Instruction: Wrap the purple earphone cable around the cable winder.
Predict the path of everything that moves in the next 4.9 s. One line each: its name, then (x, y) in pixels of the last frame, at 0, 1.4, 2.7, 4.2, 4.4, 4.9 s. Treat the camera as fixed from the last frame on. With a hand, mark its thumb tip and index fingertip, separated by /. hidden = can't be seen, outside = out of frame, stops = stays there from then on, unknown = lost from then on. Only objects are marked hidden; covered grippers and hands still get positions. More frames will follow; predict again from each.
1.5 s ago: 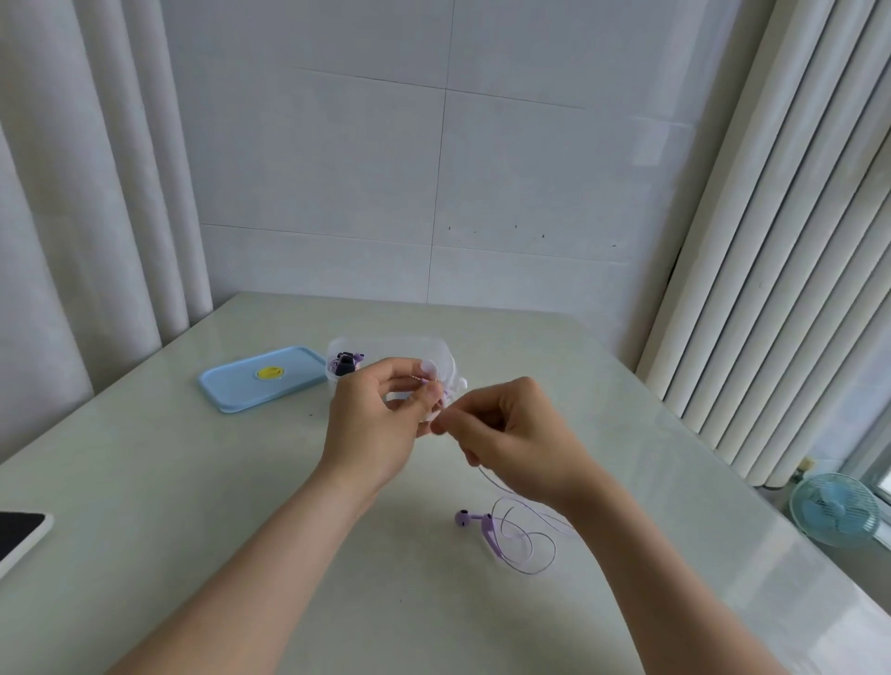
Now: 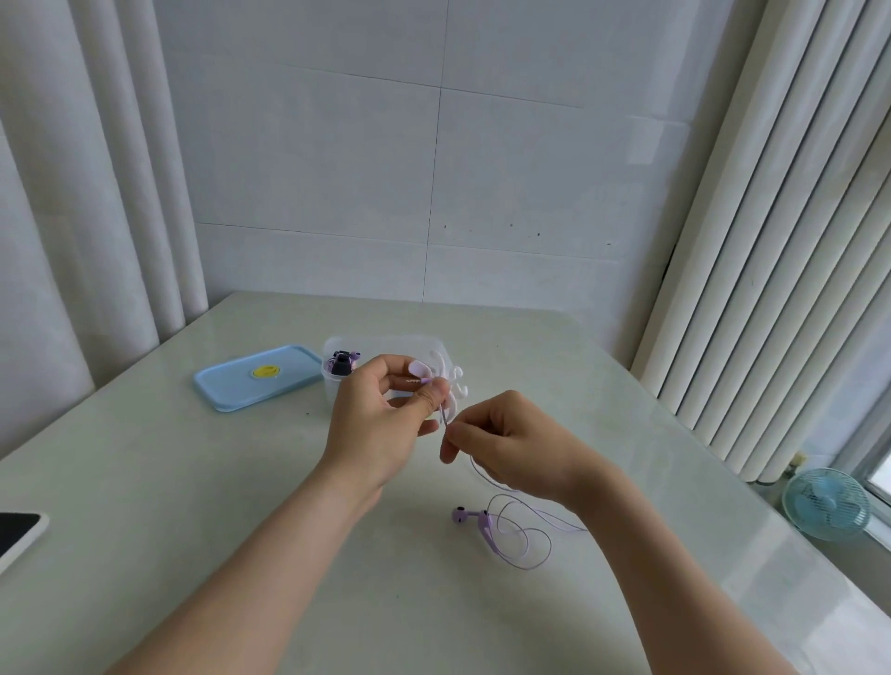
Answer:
purple wired earphones: (498, 507) (500, 503) (508, 501) (513, 520) (507, 521) (504, 520)
white cable winder: (443, 385) (450, 382) (485, 406) (470, 397) (454, 391) (447, 387)
left hand: (439, 381)/(427, 376) (446, 383)/(431, 372) (469, 411)/(473, 396) (455, 407)/(457, 393) (444, 398)/(443, 387) (439, 395)/(436, 388)
right hand: (458, 429)/(450, 465) (463, 421)/(461, 456) (498, 386)/(500, 412) (480, 414)/(483, 442) (459, 418)/(455, 450) (461, 445)/(445, 467)

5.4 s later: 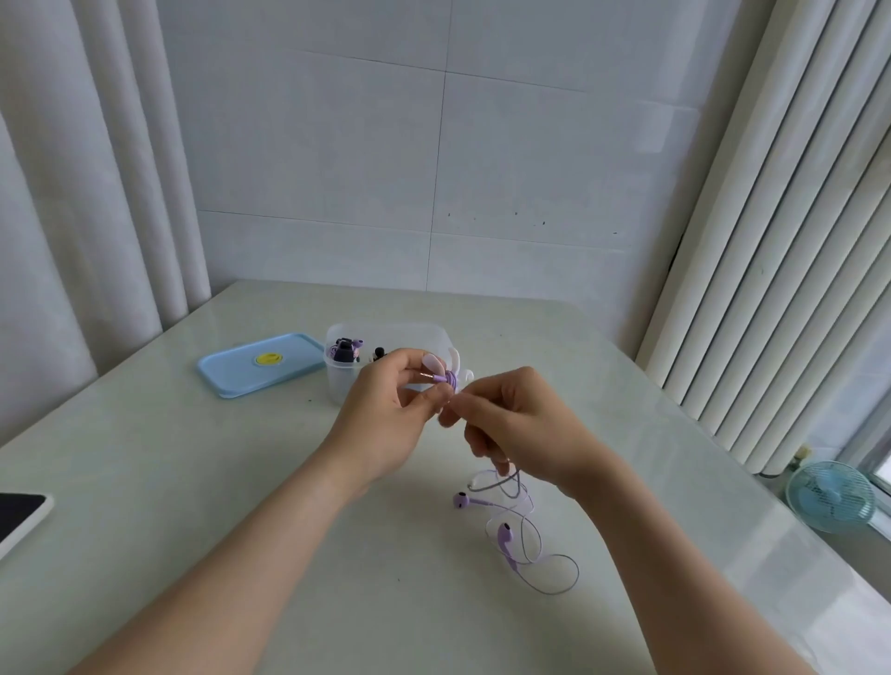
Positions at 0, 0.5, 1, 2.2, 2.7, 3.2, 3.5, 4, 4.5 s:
purple wired earphones: (507, 495) (508, 487) (521, 480) (503, 479) (524, 462) (514, 513) stops
white cable winder: (448, 374) (462, 401) (480, 407) (472, 405) (480, 421) (462, 375) (433, 362) (435, 371) (435, 375)
left hand: (444, 386)/(441, 377) (474, 417)/(467, 399) (474, 423)/(476, 396) (468, 419)/(464, 400) (468, 425)/(480, 408) (453, 385)/(454, 369) (428, 365)/(423, 356) (448, 377)/(428, 370) (442, 369)/(422, 371)
right hand: (460, 400)/(447, 430) (483, 386)/(465, 409) (496, 359)/(502, 383) (507, 371)/(489, 390) (540, 372)/(543, 379) (506, 387)/(506, 402) (440, 437)/(439, 465) (489, 376)/(476, 398) (461, 438)/(463, 464)

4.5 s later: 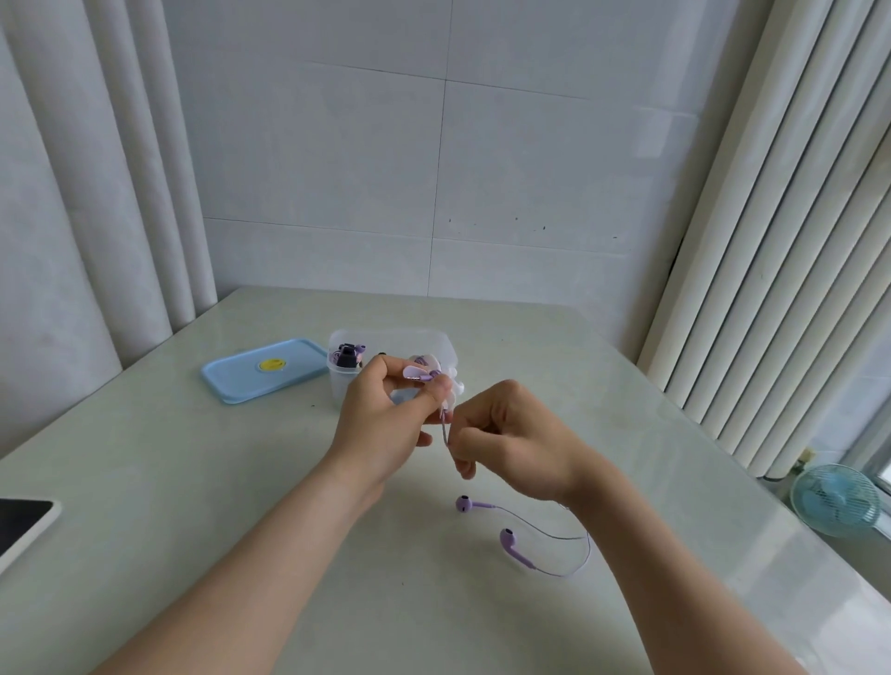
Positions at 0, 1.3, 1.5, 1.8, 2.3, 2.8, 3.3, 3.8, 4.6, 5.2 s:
purple wired earphones: (512, 515) (518, 518) (515, 516) (514, 513) (519, 507) (512, 483) (512, 483) (513, 483) (521, 482) (476, 488)
white cable winder: (437, 380) (461, 389) (444, 380) (436, 379) (453, 404) (466, 409) (469, 404) (474, 418) (460, 372) (434, 370)
left hand: (444, 374)/(424, 376) (456, 393)/(453, 388) (439, 384)/(437, 379) (436, 381)/(429, 372) (461, 407)/(457, 401) (457, 407)/(456, 405) (484, 422)/(470, 411) (467, 429)/(475, 403) (448, 388)/(446, 367) (432, 372)/(425, 366)
right hand: (463, 443)/(466, 469) (482, 410)/(475, 436) (459, 434)/(447, 455) (453, 441)/(440, 462) (471, 398)/(477, 426) (482, 377)/(480, 389) (479, 377)/(475, 388) (484, 381)/(481, 392) (485, 383)/(477, 414) (445, 408)/(432, 435)

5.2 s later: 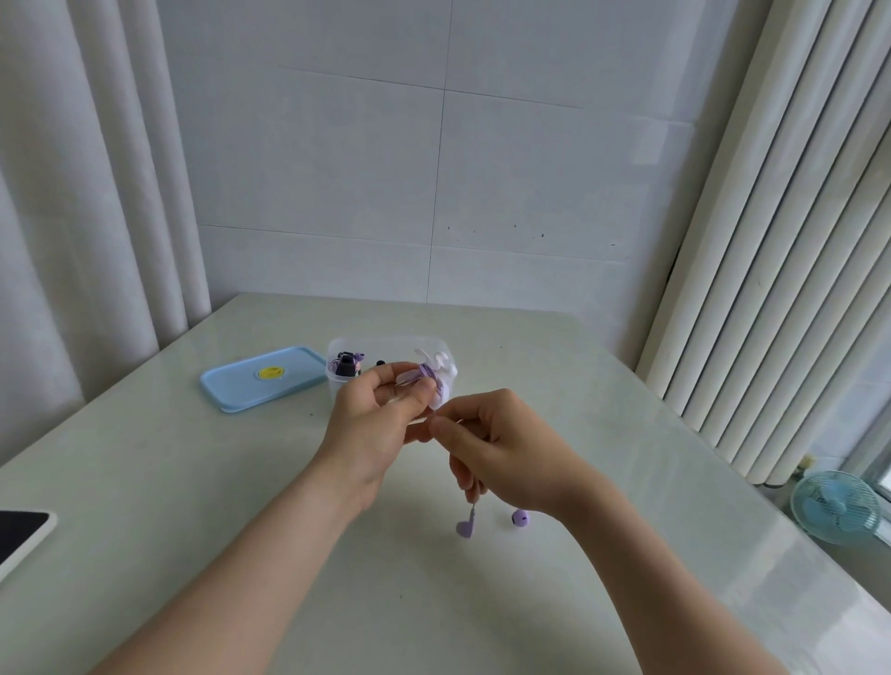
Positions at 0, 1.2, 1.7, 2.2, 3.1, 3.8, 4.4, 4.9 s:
purple wired earphones: (475, 498) (510, 443) (466, 385) (439, 407) (463, 398) (445, 414) (463, 433) (453, 421)
white cable winder: (433, 379) (490, 414) (450, 378) (438, 388) (472, 397) (442, 417) (461, 433) (454, 430)
left hand: (431, 381)/(424, 375) (474, 423)/(486, 396) (436, 378)/(457, 373) (429, 387)/(425, 375) (456, 403)/(463, 380) (428, 419)/(441, 409) (455, 441)/(462, 414) (481, 438)/(482, 418)
right hand: (444, 418)/(431, 445) (504, 368)/(505, 408) (485, 383)/(488, 425) (450, 440)/(440, 469) (492, 397)/(490, 429) (471, 415)/(461, 430) (469, 401)/(474, 394) (471, 388)/(459, 382)

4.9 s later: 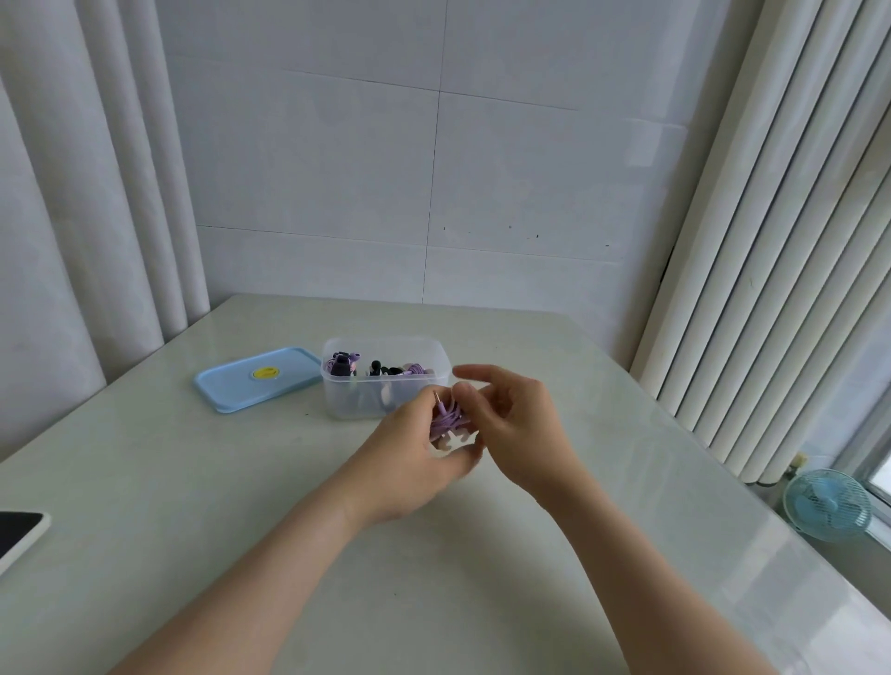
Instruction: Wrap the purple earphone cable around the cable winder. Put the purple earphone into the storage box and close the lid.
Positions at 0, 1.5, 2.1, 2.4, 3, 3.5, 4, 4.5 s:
purple wired earphones: (447, 420) (422, 330) hidden hidden hidden (403, 365) hidden hidden
white cable winder: (448, 429) (414, 333) hidden hidden hidden hidden hidden hidden
blue box lid with yellow sticker: (262, 377) (262, 377) (262, 377) (262, 377) (259, 355) (385, 337) (391, 353) (385, 356)
left hand: (475, 437)/(476, 417) (314, 350)/(341, 329) (315, 364)/(336, 360) (283, 393)/(283, 372) (249, 372)/(249, 371) (370, 354)/(369, 349) (354, 365)/(330, 348) (345, 355)/(330, 350)
right hand: (465, 388)/(453, 381) (443, 364)/(426, 337) (394, 347)/(403, 382) (371, 354)/(396, 377) (398, 352)/(398, 333) (448, 344)/(444, 325) (424, 355)/(430, 345) (390, 376)/(397, 346)

